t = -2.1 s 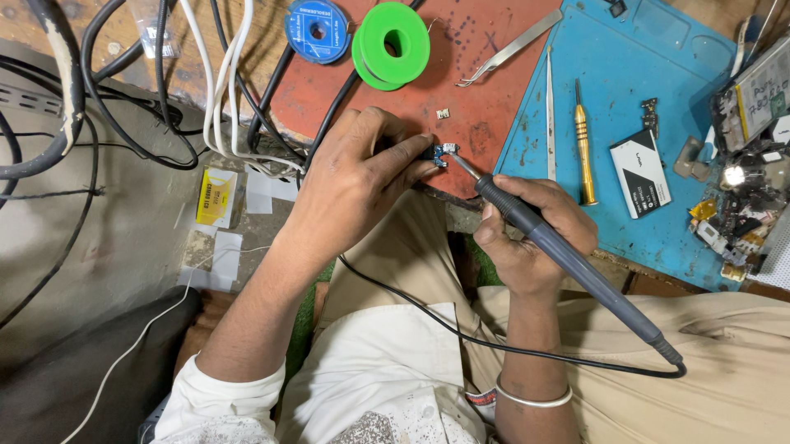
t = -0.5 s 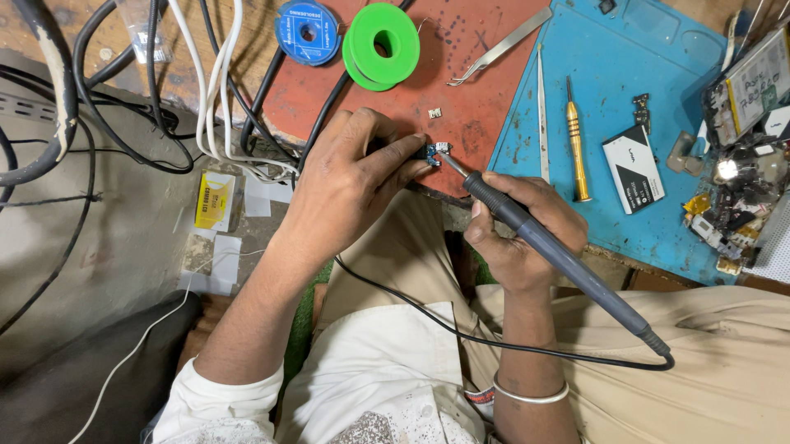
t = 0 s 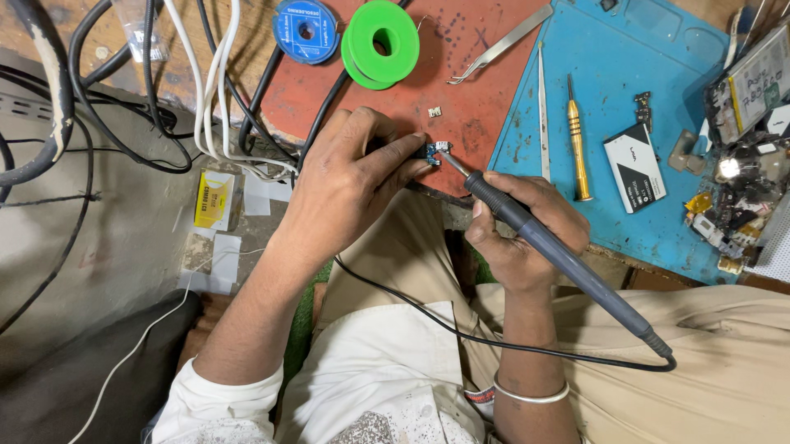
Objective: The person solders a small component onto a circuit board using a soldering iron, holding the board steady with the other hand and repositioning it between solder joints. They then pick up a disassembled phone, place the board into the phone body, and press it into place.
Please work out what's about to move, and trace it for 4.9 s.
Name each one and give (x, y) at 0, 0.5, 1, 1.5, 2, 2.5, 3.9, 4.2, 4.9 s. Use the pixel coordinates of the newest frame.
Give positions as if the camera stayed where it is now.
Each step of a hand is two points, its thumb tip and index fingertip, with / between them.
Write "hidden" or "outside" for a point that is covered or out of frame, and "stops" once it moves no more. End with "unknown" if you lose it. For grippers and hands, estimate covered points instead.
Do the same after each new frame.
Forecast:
grey soldering iron: (555, 252) (558, 252) (551, 254) (574, 255) (553, 257) (561, 268) stops
right hand: (465, 214)/(493, 173) (470, 210)/(497, 174) (464, 214)/(492, 174) (498, 205)/(519, 176) (475, 198)/(509, 168) (468, 193)/(494, 172) (468, 191)/(491, 173) (466, 193)/(489, 173) (467, 203)/(491, 175)

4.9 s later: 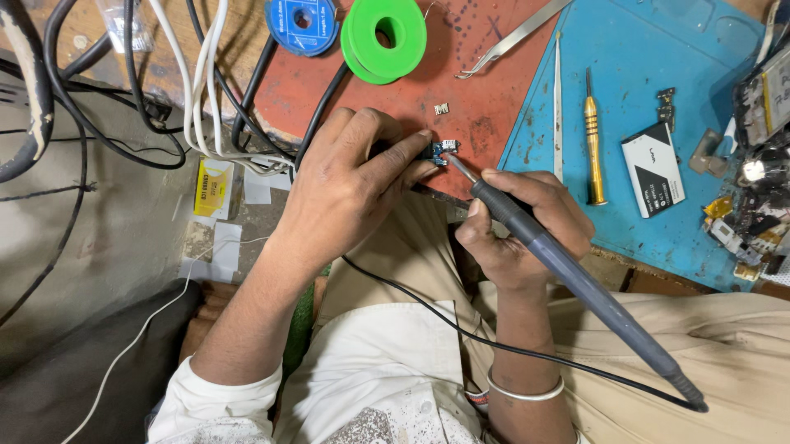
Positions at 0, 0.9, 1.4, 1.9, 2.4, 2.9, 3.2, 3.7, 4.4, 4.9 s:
grey soldering iron: (570, 271) (530, 234) (573, 222) (543, 141) (545, 75) (558, 120) (624, 211) (575, 199) (531, 189) (576, 230)
small blue circuit board: (437, 150) (425, 143) (424, 138) (424, 145) (432, 146) (426, 144) (426, 146) stops
left hand: (427, 173)/(425, 133) (406, 146)/(392, 133) (415, 153)/(392, 138) (414, 165)/(416, 128) (410, 162)/(414, 127) (421, 164)/(420, 127) (470, 179)/(485, 173) (502, 150)/(538, 132) (471, 156)/(507, 100) (557, 326)/(526, 162)
right hand: (473, 201)/(499, 173) (509, 184)/(520, 157) (560, 153)/(589, 156) (541, 116)/(573, 106) (537, 78)/(592, 41) (554, 91)/(620, 61) (580, 167)/(637, 148) (550, 158)/(611, 146) (512, 145)/(574, 142) (549, 154)/(607, 162)

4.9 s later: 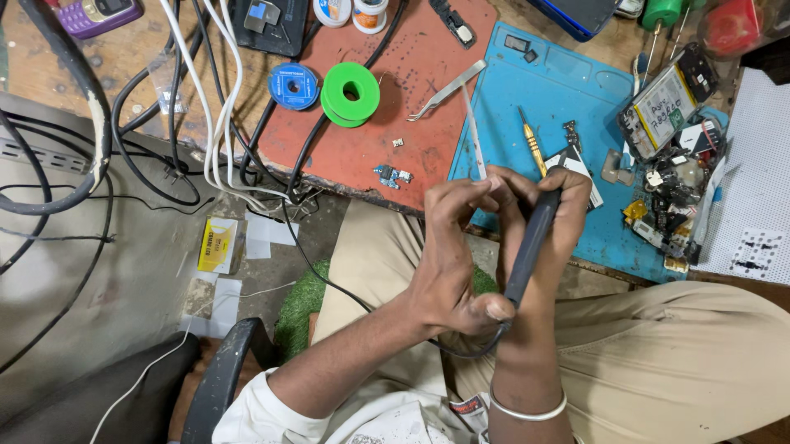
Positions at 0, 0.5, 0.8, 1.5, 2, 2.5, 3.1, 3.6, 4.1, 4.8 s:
grey soldering iron: (532, 243) (589, 273) (570, 283) (554, 265) (557, 258) (551, 256) (552, 256) (551, 259) (550, 259) (551, 291)
straight silver tweezers: (475, 138) (482, 144) (421, 201) (472, 194) (471, 195) (470, 195) (470, 195) (470, 195) (471, 195) (502, 167)
left hand: (512, 312)/(476, 184) (489, 381)/(450, 265) (480, 381)/(439, 286) (391, 193)/(392, 167) (404, 194)/(398, 169) (402, 195)/(395, 170) stops
right hand: (500, 182)/(547, 184) (515, 214)/(567, 196) (498, 225)/(546, 209) (514, 211)/(561, 222) (521, 208)/(567, 220) (516, 208)/(561, 219) (515, 210)/(562, 220) (511, 212)/(562, 225) (509, 211)/(559, 224) (549, 260)/(566, 227)

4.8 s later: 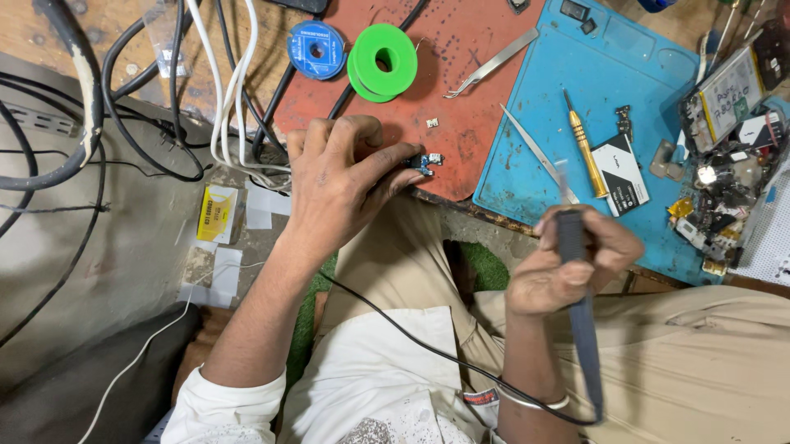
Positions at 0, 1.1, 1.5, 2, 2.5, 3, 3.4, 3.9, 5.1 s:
grey soldering iron: (579, 290) (497, 260) (500, 279) (487, 296) (549, 294) (496, 268) (575, 258) (565, 253) (555, 256)
right hand: (583, 258)/(600, 221) (474, 256)/(521, 232) (482, 264)/(515, 236) (470, 278)/(489, 253) (545, 270)/(524, 265) (478, 258)/(509, 237) (541, 224)/(559, 199) (472, 204)/(493, 186) (465, 207)/(488, 187)

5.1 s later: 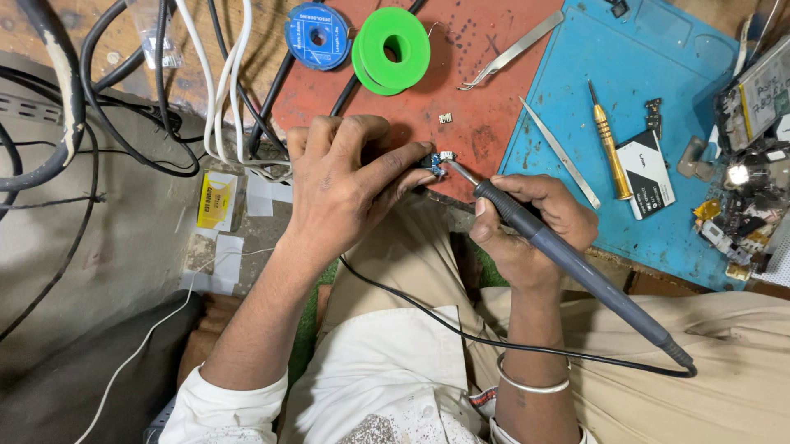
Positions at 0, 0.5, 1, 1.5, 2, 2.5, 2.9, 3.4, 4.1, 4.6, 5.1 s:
left hand: (427, 179)/(422, 149) (427, 179)/(422, 150) (428, 181)/(423, 151) (426, 182)/(420, 152) (426, 183)/(421, 152) (426, 182)/(420, 152) (426, 183)/(421, 153) (427, 184)/(421, 153) (426, 184)/(421, 153) (425, 180)/(423, 135) (325, 72)/(318, 35)
right hand: (474, 203)/(499, 182) (476, 207)/(503, 182) (477, 207)/(504, 183) (470, 211)/(499, 184) (471, 212)/(498, 184) (466, 212)/(497, 184) (470, 213)/(500, 186) (474, 207)/(502, 183) (472, 214)/(500, 183) (490, 203)/(511, 183) (496, 186)/(515, 166)

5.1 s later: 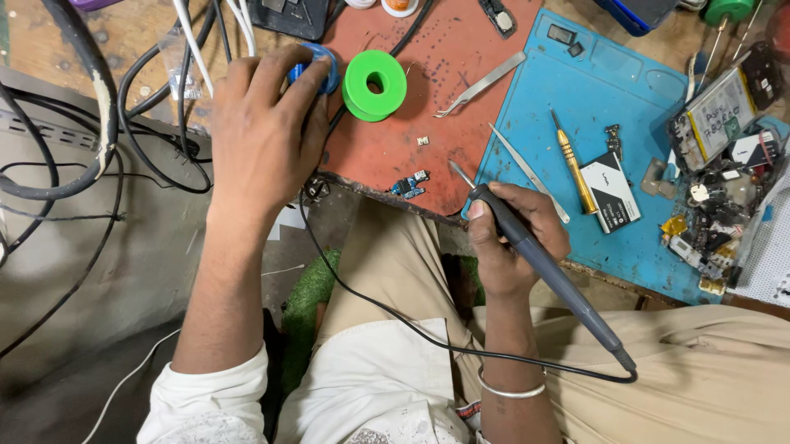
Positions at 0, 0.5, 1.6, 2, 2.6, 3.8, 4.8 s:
grey soldering iron: (543, 261) (465, 234) (517, 278) (512, 278) (506, 275) (499, 275) (497, 275)
blue desoldering wick spool: (312, 70) (263, 153) (394, 237) (396, 237) stops
left hand: (325, 104)/(319, 73) (270, 153)/(260, 143) (418, 215)/(415, 213) (421, 214)/(414, 211) (423, 215)/(418, 210) (419, 210)/(409, 203) (418, 207)/(410, 198)
right hand: (480, 205)/(498, 187) (441, 182)/(445, 171) (453, 237)/(478, 209) (446, 233)/(469, 206) (443, 225)/(463, 205) (441, 228)/(459, 205) (438, 232)/(457, 205)

